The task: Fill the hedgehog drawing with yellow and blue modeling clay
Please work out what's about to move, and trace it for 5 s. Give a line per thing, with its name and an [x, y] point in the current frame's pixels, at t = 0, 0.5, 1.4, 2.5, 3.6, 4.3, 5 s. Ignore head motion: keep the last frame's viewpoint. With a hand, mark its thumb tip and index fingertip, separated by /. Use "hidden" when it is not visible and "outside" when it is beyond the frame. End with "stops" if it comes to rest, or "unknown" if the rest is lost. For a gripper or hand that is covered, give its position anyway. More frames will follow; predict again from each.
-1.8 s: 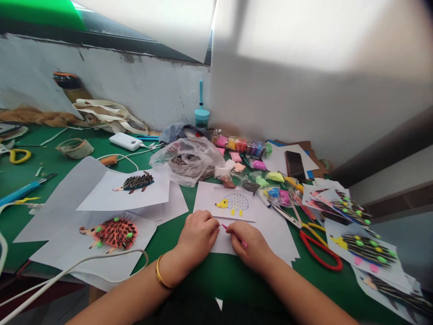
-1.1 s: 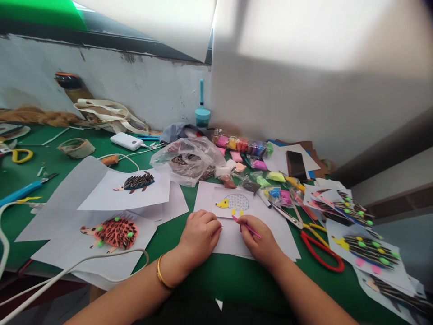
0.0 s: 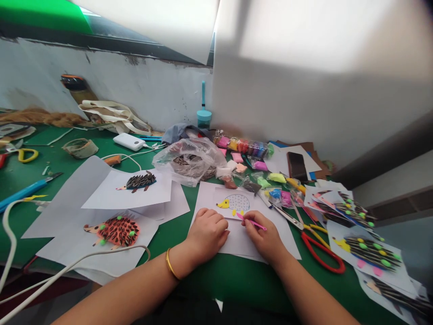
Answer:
pink sculpting tool: [252, 222] [248, 224] [247, 223] [249, 223] [247, 222] [249, 222] [242, 236]
left hand: [227, 231]/[224, 231] [229, 228]/[227, 228] [231, 231]/[232, 220] [231, 231]/[232, 220] [231, 230]/[233, 222] [228, 230]/[232, 220] [224, 227]/[226, 228]
right hand: [247, 221]/[244, 222] [244, 223]/[241, 225] [243, 223]/[240, 224] [245, 222]/[242, 223] [244, 222]/[241, 223] [246, 222]/[242, 222] [240, 236]/[236, 237]

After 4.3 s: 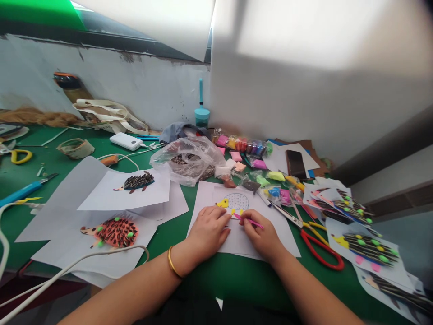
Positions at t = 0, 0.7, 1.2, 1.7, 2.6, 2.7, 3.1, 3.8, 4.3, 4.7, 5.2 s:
pink sculpting tool: [248, 221] [242, 235] [239, 236] [238, 237] [251, 220] [252, 220] [251, 219] [250, 210] stops
left hand: [228, 230]/[232, 220] [223, 227]/[225, 228] [223, 227]/[224, 229] [224, 228]/[223, 231] [227, 229]/[228, 229] [228, 229]/[231, 226] [228, 231]/[233, 220] stops
right hand: [245, 221]/[241, 221] [240, 235]/[235, 236] [239, 236]/[233, 237] [239, 236]/[233, 237] [245, 218]/[243, 219] [245, 216]/[243, 218] [244, 217]/[241, 219] [242, 209]/[242, 210] stops

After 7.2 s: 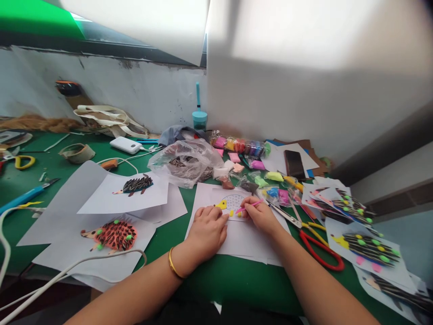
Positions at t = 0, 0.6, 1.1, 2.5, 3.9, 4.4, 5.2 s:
left hand: [226, 226]/[230, 217] [222, 226]/[229, 217] [219, 222]/[227, 212] [214, 221]/[222, 215] [215, 223]/[222, 215] [214, 225]/[223, 215] [219, 236]/[227, 231]

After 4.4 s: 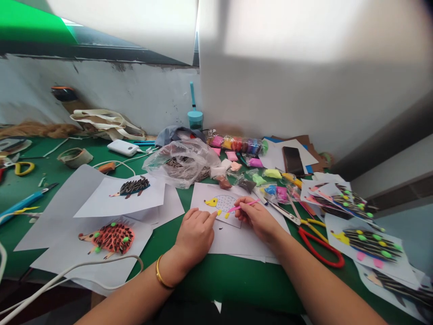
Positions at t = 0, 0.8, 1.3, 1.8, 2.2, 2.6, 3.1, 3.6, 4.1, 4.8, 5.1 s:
pink sculpting tool: [243, 207] [241, 209] [242, 209] [242, 223] [237, 233] [238, 230] [236, 236] [234, 236] [233, 238] [236, 234] [235, 234]
left hand: [210, 225]/[219, 215] [215, 236]/[224, 230] [216, 238]/[224, 230] [213, 234]/[222, 227] [216, 232]/[218, 233] [217, 228]/[217, 230] [216, 229]/[217, 231] [216, 229]/[217, 231] [216, 231]/[217, 233] [217, 233]/[215, 233] [217, 235]/[214, 234]
right hand: [238, 202]/[236, 205] [235, 207]/[234, 209] [235, 207]/[233, 209] [235, 222]/[233, 224] [232, 231]/[228, 235] [233, 231]/[227, 229] [232, 234]/[227, 235] stops

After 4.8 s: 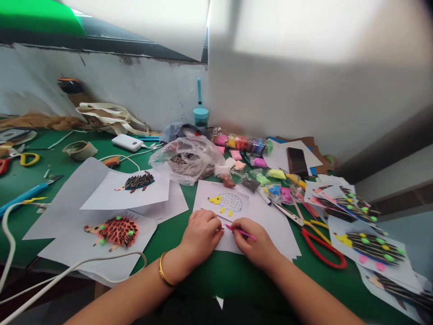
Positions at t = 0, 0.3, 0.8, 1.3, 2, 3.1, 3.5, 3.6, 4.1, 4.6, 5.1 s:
pink sculpting tool: [240, 232] [239, 232] [240, 230] [238, 230] [238, 229] [236, 222] [239, 220] [240, 220] [242, 220] stops
left hand: [221, 230]/[219, 230] [221, 232]/[218, 231] [217, 226]/[219, 226] [216, 226]/[223, 223] [214, 224]/[220, 219] [214, 226]/[222, 219] [217, 226]/[225, 214] [217, 227]/[225, 214] [216, 226]/[225, 212] [217, 233]/[225, 231] [220, 232]/[227, 228]
right hand: [237, 231]/[231, 232] [235, 231]/[230, 233] [234, 229]/[230, 231] [233, 229]/[229, 230] [233, 228]/[228, 228] [232, 220]/[227, 220] [235, 219]/[230, 218] [236, 219]/[231, 218] [239, 219]/[234, 219] stops

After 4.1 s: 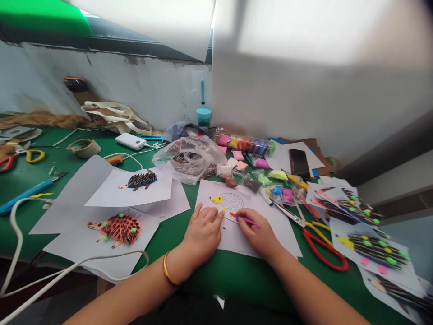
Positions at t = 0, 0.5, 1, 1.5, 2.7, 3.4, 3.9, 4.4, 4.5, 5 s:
tiny dark clay piece: [224, 227] hidden hidden hidden hidden hidden hidden [216, 223] [214, 222] hidden
left hand: [218, 225]/[227, 212] [219, 231]/[227, 230] [221, 231]/[228, 227] [223, 232]/[228, 228] [218, 231]/[224, 228] [212, 231]/[221, 225] [211, 240]/[222, 229] [207, 236]/[217, 227] [210, 237]/[219, 227] [203, 227]/[214, 223]

